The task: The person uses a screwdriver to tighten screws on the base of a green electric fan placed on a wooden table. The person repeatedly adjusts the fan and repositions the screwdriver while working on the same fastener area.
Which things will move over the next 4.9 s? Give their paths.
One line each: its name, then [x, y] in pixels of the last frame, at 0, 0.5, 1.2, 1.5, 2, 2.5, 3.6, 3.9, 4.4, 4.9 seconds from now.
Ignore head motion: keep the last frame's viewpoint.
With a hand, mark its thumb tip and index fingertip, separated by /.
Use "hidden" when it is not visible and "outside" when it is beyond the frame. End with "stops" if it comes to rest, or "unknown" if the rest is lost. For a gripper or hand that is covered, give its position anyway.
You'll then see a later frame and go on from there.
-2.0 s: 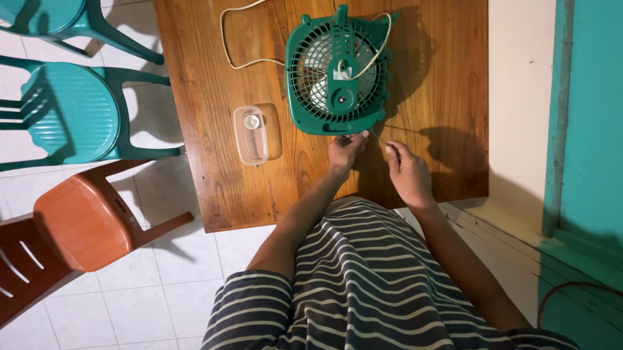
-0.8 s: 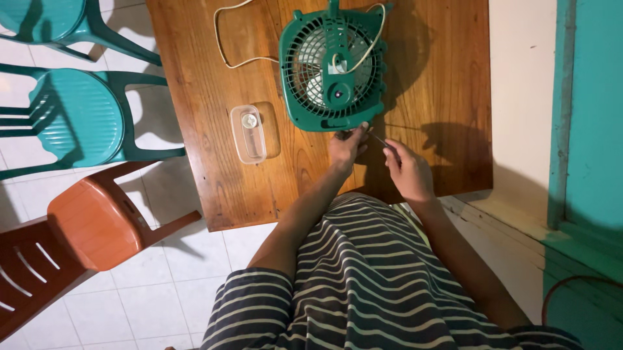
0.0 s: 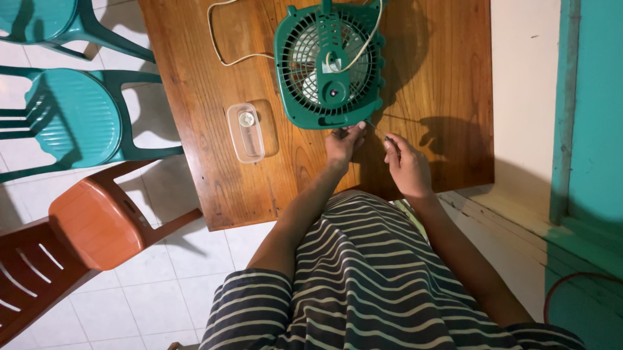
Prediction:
small screwdriver: [386, 138] [383, 138] [384, 136] [384, 137] [384, 132] [381, 121] [386, 120] [389, 126] [380, 123] [381, 127]
left hand: [361, 126]/[356, 125] [361, 126]/[354, 127] [318, 166]/[314, 153] [272, 183]/[269, 174] [268, 184]/[268, 175] [264, 181]/[263, 172] [314, 151]/[299, 126] stops
right hand: [386, 145]/[387, 135] [383, 146]/[386, 135] [383, 139]/[388, 134] [380, 146]/[387, 133] [386, 135]/[388, 130] [376, 120]/[382, 114] [383, 124]/[386, 107] [386, 131]/[392, 119] [378, 130]/[378, 114] [377, 125]/[384, 120]

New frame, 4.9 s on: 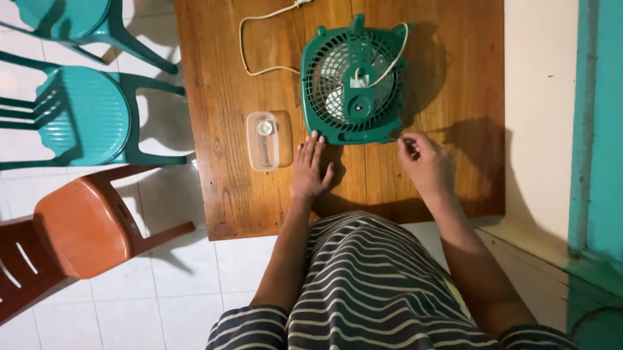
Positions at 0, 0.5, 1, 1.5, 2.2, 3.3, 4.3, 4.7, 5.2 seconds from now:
small screwdriver: [403, 141] [408, 142] [411, 142] [412, 149] [407, 148] stops
right hand: [400, 139]/[406, 134] [405, 146]/[412, 139] [404, 140]/[418, 141] [416, 156]/[418, 146] [412, 155]/[413, 146] [410, 154]/[414, 145] [405, 155]/[409, 146] [404, 154]/[408, 146] [404, 145]/[407, 140]

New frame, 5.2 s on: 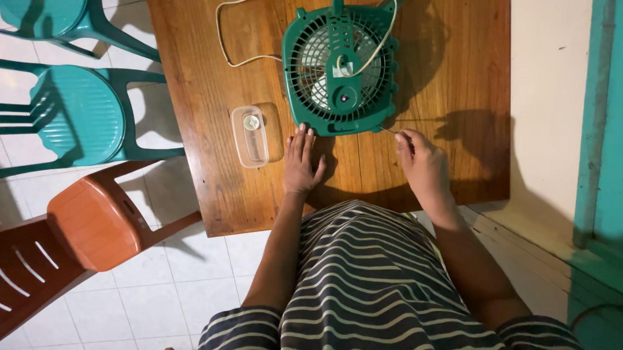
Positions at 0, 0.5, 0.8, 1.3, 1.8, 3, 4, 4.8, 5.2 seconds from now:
left hand: [322, 157]/[309, 130] [322, 157]/[309, 131] [342, 172]/[342, 147] [375, 128]/[371, 127] [373, 124]/[371, 128] [370, 127]/[371, 127] stops
right hand: [398, 137]/[402, 131] [419, 133]/[411, 151] [413, 136]/[411, 153] [411, 138]/[413, 159] [411, 145]/[414, 137] [406, 141]/[408, 133] [401, 138]/[407, 131] [391, 133]/[392, 124] [390, 125]/[396, 113]

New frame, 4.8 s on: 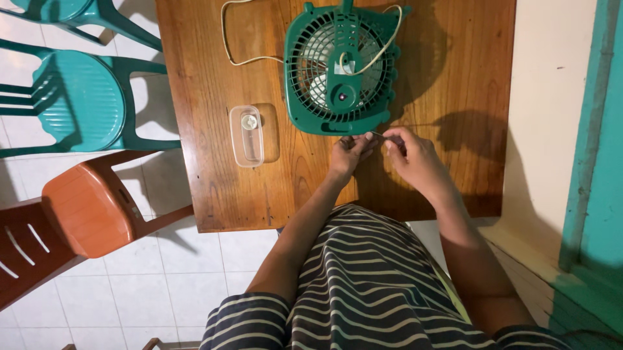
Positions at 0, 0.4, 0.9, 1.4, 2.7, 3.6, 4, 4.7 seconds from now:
right hand: [385, 143]/[387, 135] [385, 135]/[392, 123] [387, 138]/[394, 129] [383, 145]/[383, 128] [401, 149]/[412, 146] [388, 139]/[394, 132] [384, 141]/[388, 132] [384, 133]/[389, 119]

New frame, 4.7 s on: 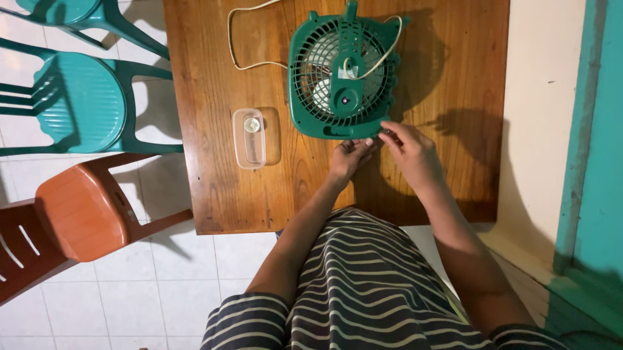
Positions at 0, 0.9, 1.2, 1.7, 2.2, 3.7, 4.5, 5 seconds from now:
green electric fan: [342, 76] [342, 76] [342, 76] [342, 76] [335, 73] [352, 119] [353, 123] [358, 127]
small screwdriver: [387, 133] [387, 144] [394, 139] [423, 146] [431, 159] [429, 191] [454, 192] [448, 190]
left hand: [368, 142]/[367, 139] [368, 141]/[367, 139] [367, 140]/[366, 140] [366, 140]/[367, 141] [353, 124]/[356, 120] [328, 187]/[339, 183] [332, 185]/[342, 184] [331, 190]/[310, 179]
right hand: [382, 136]/[387, 122] [380, 147]/[396, 147] [396, 138]/[410, 147] [442, 149]/[440, 152] [457, 161]/[451, 163] [447, 188]/[441, 189] [482, 196]/[470, 202] [475, 189]/[470, 195]

